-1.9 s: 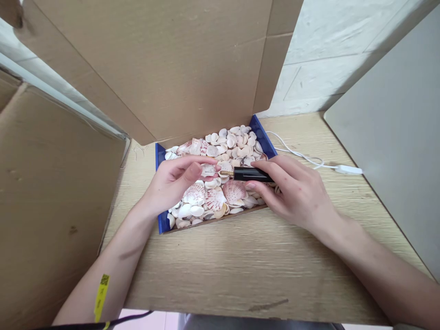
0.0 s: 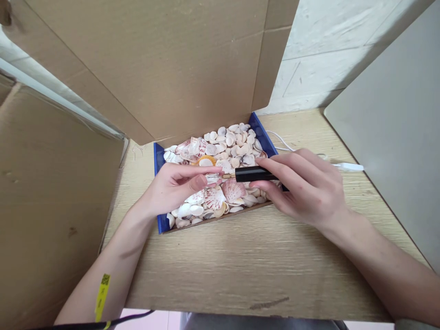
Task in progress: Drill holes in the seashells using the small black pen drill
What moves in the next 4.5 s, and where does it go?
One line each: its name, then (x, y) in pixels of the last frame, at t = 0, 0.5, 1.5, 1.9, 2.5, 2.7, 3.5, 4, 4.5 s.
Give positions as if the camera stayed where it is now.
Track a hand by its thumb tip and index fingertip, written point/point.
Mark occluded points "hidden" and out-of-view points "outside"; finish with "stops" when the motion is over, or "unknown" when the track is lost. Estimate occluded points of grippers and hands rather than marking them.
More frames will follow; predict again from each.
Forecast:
small black pen drill: (260, 173) (260, 171) (260, 170) (259, 173) (259, 176) (257, 175) (257, 178) (256, 179) (251, 182)
left hand: (211, 178)/(222, 171) (212, 181)/(220, 173) (216, 185)/(222, 170) (216, 186)/(223, 175) (217, 181)/(222, 171) (219, 182)/(222, 178) (217, 187)/(224, 174) (217, 186)/(225, 174) (220, 195)/(231, 174)
right hand: (255, 182)/(258, 165) (259, 180)/(258, 165) (253, 179)/(259, 164) (258, 181)/(259, 165) (250, 188)/(252, 167) (254, 183)/(251, 169) (250, 185)/(254, 174) (249, 187)/(252, 175) (246, 192)/(245, 172)

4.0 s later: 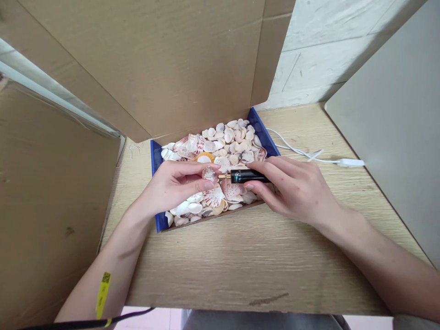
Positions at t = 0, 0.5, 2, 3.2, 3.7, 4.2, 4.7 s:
small black pen drill: (255, 176) (250, 179) (249, 177) (259, 167) stops
small pink-speckled seashell: (210, 176) (215, 181) (215, 178) (209, 174) (210, 173) (207, 167) (206, 165)
left hand: (215, 184)/(223, 171) (219, 193)/(230, 171) (213, 181)/(219, 168) (211, 178)/(218, 170) (213, 179)/(219, 166) (214, 178)/(211, 163) (214, 175)/(210, 164)
right hand: (248, 184)/(251, 172) (244, 189)/(243, 169) (243, 187)/(240, 168) (266, 171)/(252, 164) (252, 178)/(250, 160) (254, 178)/(253, 161) (254, 177)/(254, 160)

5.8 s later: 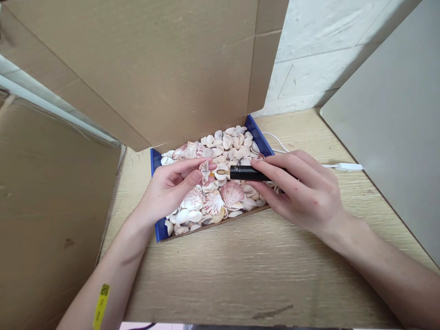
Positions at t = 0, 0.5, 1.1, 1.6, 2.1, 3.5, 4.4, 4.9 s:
small pink-speckled seashell: (204, 171) (205, 172) (208, 176) (206, 179) (208, 178) stops
left hand: (205, 173)/(212, 161) (210, 178)/(212, 166) (210, 180)/(211, 171) (210, 182)/(212, 176) (212, 182)/(214, 174) (212, 185)/(217, 173) (212, 186)/(216, 176) (210, 184)/(215, 172)

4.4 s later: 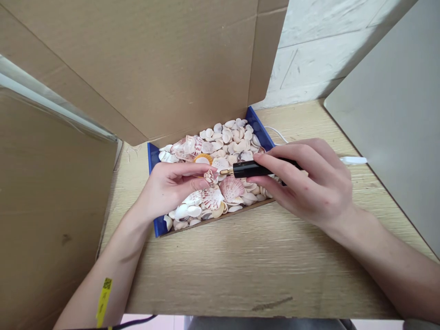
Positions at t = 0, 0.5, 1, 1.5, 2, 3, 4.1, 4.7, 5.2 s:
small black pen drill: (258, 169) (259, 169) (257, 173) (257, 173) (254, 177) (249, 182) (249, 182) (257, 171) (262, 163)
small pink-speckled seashell: (211, 176) (210, 175) (206, 171) (207, 172) (213, 181) (214, 177) (214, 180) (204, 169) (179, 154)
left hand: (211, 181)/(215, 170) (209, 179)/(214, 166) (207, 173)/(213, 166) (207, 174)/(213, 167) (213, 184)/(223, 172) (214, 188)/(221, 158) (209, 188)/(220, 165) (202, 173)/(208, 154) (172, 157)/(184, 143)
right hand: (255, 178)/(258, 160) (252, 179)/(253, 161) (249, 186)/(252, 167) (250, 184)/(254, 165) (249, 187)/(250, 169) (243, 193)/(246, 174) (243, 192)/(244, 174) (252, 181)/(253, 163) (255, 171)/(257, 156)

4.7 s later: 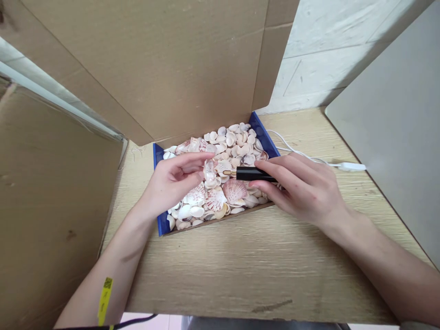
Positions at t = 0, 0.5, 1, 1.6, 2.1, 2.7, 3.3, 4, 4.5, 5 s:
small black pen drill: (261, 174) (266, 166) (268, 164) (266, 167) (266, 168) (263, 169) (261, 169) (258, 174) stops
small pink-speckled seashell: (209, 171) (185, 155) (183, 156) hidden hidden hidden hidden hidden hidden hidden
white ribbed scallop shell: (195, 195) (195, 195) (195, 195) (195, 195) (195, 197) (195, 192) (190, 178) (205, 179) (206, 180) (207, 182)
left hand: (207, 174)/(213, 156) (178, 157)/(190, 145) (171, 154)/(170, 184) (191, 167)/(176, 190) (195, 202)/(207, 197) (195, 202)/(212, 184) (194, 191)/(200, 167) (208, 195)/(218, 164) (209, 195)/(222, 167) (209, 197)/(223, 168)
right hand: (256, 183)/(258, 166) (259, 174)/(261, 160) (262, 172)/(263, 157) (260, 174)/(262, 160) (257, 175)/(261, 162) (256, 174)/(257, 163) (255, 176)/(256, 162) (255, 182)/(253, 167) (254, 181)/(250, 164) (255, 184)/(250, 167)

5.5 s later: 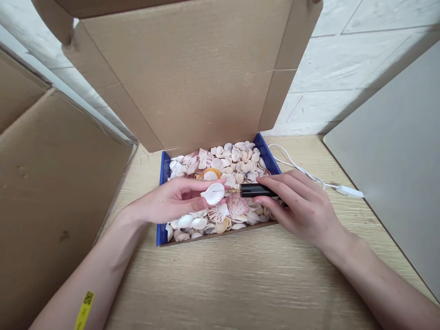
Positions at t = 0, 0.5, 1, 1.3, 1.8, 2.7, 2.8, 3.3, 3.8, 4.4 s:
small black pen drill: (263, 190) (264, 189) (264, 188) (263, 190) (263, 191) (265, 196) (264, 194) (266, 192) (262, 196) (267, 198)
white ribbed scallop shell: (214, 193) (214, 193) (213, 191) (214, 191) (214, 198) (215, 207) (214, 209) (216, 199) (208, 211) (213, 206)
left hand: (213, 203)/(232, 191) (212, 197)/(228, 187) (214, 193)/(227, 182) (213, 194)/(226, 182) (214, 201)/(232, 197) (215, 209)/(230, 202) (212, 215)/(229, 201) (218, 206)/(228, 188) (206, 227)/(224, 198) (216, 210)/(228, 198)
right hand: (258, 199)/(256, 182) (259, 198)/(259, 180) (259, 198)/(258, 181) (258, 197)/(256, 181) (262, 194)/(261, 179) (261, 201)/(262, 189) (256, 202)/(257, 185) (258, 200)/(260, 184) (253, 207)/(255, 185) (261, 203)/(266, 190)

